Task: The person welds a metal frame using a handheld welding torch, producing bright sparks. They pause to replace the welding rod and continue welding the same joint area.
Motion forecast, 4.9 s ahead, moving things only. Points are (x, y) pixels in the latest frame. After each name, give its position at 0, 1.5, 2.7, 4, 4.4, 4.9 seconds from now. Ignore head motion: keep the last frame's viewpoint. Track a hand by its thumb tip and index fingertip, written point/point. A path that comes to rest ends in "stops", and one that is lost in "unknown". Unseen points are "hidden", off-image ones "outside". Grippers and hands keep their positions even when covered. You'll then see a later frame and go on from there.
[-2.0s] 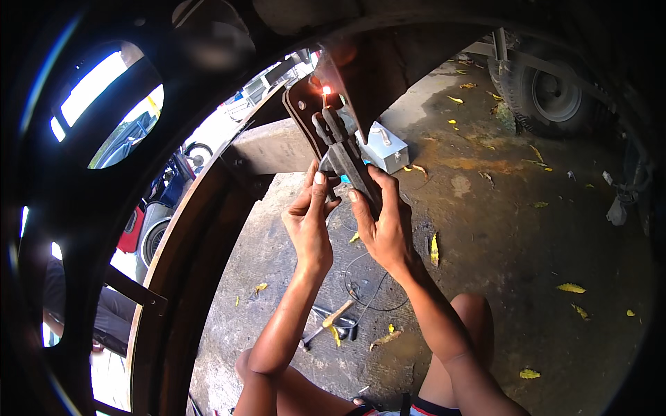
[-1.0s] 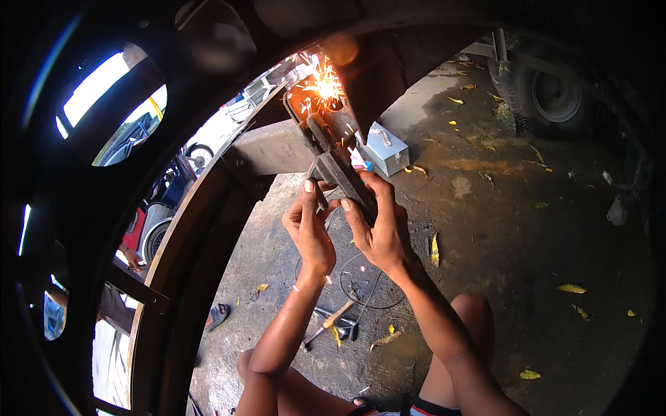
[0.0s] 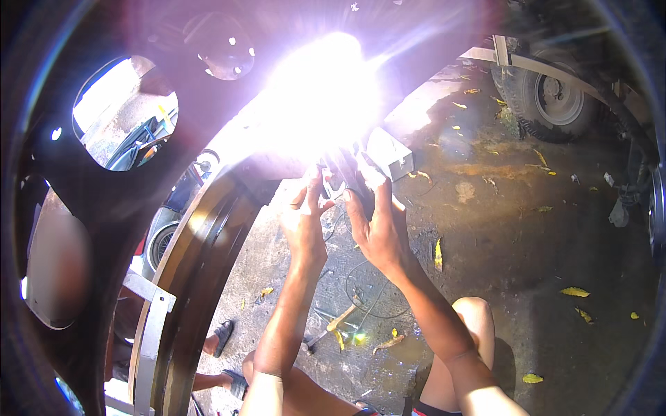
black welding electrode holder: (344, 166) (343, 168) (335, 158) (317, 175) (339, 158) (338, 162)
left hand: (316, 176)/(324, 172) (306, 191)/(317, 167) (305, 187)/(329, 174) (289, 205)/(322, 189) (302, 196)/(326, 175) (314, 193)/(333, 185)
right hand: (351, 197)/(364, 174) (355, 199)/(368, 172) (348, 188)/(360, 163) (341, 210)/(345, 175) (355, 198)/(364, 168) (354, 203)/(367, 176)

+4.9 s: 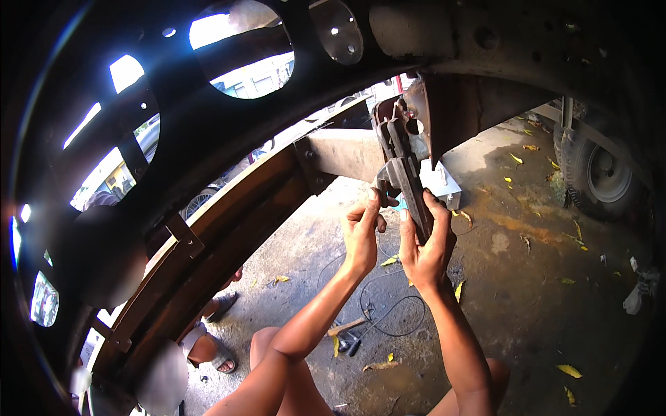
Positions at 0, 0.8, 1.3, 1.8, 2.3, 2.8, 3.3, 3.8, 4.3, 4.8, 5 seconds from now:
black welding electrode holder: (403, 173) (405, 167) (406, 167) (407, 167) (387, 172) (394, 166) (396, 162) (396, 161) (404, 159) (392, 155) (393, 154)
left hand: (372, 194)/(390, 193) (373, 189)/(391, 195) (375, 188)/(391, 191) (376, 190)/(391, 193) (360, 189)/(381, 189) (368, 192)/(380, 183) (368, 193)/(376, 183) (370, 192)/(381, 190) (363, 191)/(383, 191) (348, 190)/(380, 203) (364, 190)/(380, 198)
right hand: (406, 215)/(426, 193) (409, 209)/(427, 188) (411, 204)/(427, 185) (412, 206)/(429, 186) (403, 212)/(418, 186) (400, 206)/(419, 181) (402, 201)/(421, 179) (404, 201)/(420, 181) (411, 199)/(426, 181) (403, 198)/(419, 175) (403, 197)/(419, 174)

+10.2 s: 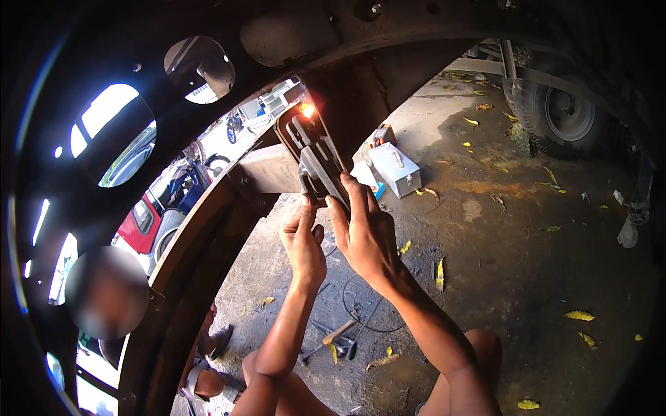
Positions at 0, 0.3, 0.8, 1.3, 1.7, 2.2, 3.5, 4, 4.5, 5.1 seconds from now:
black welding electrode holder: (317, 164) (314, 166) (308, 169) (314, 165) (318, 162) (320, 163) (376, 319) (379, 261) (400, 278) (420, 266)
left hand: (302, 204)/(319, 202) (302, 203)/(312, 199) (298, 204)/(317, 203) (303, 203)/(318, 199) (303, 201)/(319, 198) (309, 198)/(312, 189) (335, 394)/(339, 377) (323, 404)/(329, 384) (269, 401)/(278, 391) (245, 379)/(250, 376)
right hand: (331, 205)/(345, 173) (333, 206)/(343, 194) (329, 209)/(339, 183) (331, 206)/(344, 175) unknown

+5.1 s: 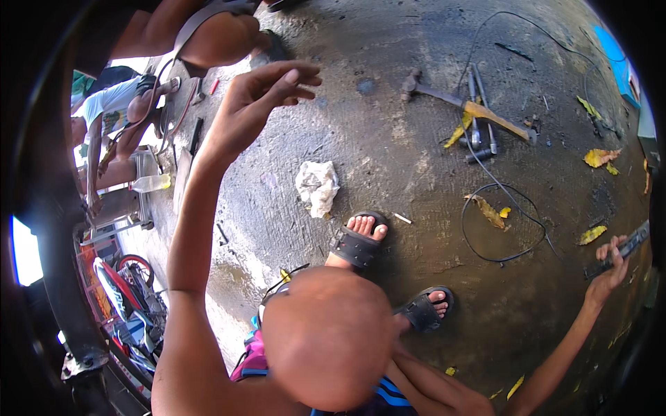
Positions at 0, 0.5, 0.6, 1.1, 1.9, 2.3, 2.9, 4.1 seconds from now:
black welding electrode holder: (622, 250) (626, 256) (625, 258) (640, 216) (631, 247) (623, 228) (634, 293) hidden
left hand: (296, 74)/(314, 70) (429, 83)/(436, 84) (472, 90)/(472, 93) (597, 96)/(588, 104) (486, 76)/(470, 62) (545, 88)/(534, 75) (558, 57)/(540, 53) unknown
right hand: (616, 251)/(620, 234) (617, 251)/(620, 250) (617, 253)/(620, 252) (629, 209)/(632, 213) (623, 247)/(625, 240) (603, 234)/(616, 226) (610, 296)/(618, 303) (627, 304)/(643, 292)

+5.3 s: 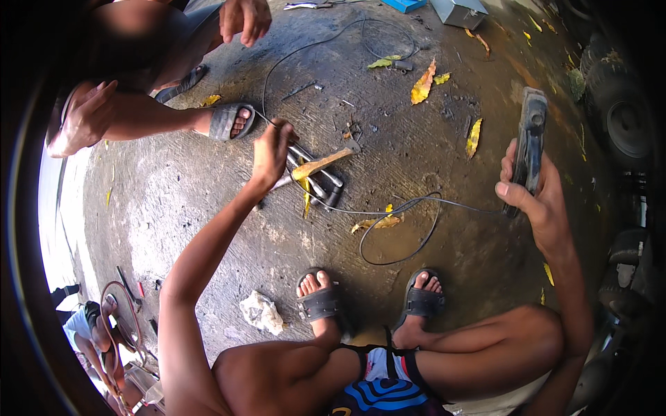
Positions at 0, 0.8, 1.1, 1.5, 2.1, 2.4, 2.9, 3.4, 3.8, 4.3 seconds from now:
black welding electrode holder: (528, 149) (520, 156) (515, 161) (504, 162) (501, 164) (502, 163) (497, 156) (497, 168) stops
long gray welding rod: (285, 140) (390, 154) (401, 143) (415, 153) (390, 158) (386, 149) (377, 146) (363, 136) (359, 139) (359, 147)
left hand: (289, 126)/(291, 130) (378, 156)/(398, 153) (396, 151)/(410, 141) (416, 153)/(423, 160) (382, 172)/(382, 166) (379, 160)/(381, 155) (367, 159)/(369, 151) (347, 143)/(356, 131) (342, 143)/(352, 130) (332, 157)/(338, 143)
right hand: (501, 187)/(512, 158) (511, 170)/(506, 156) (499, 163)/(499, 164) (484, 168)/(489, 173) (479, 168)/(490, 182) (482, 167)/(492, 181) (478, 178)/(497, 173) (505, 192)/(519, 154) stops

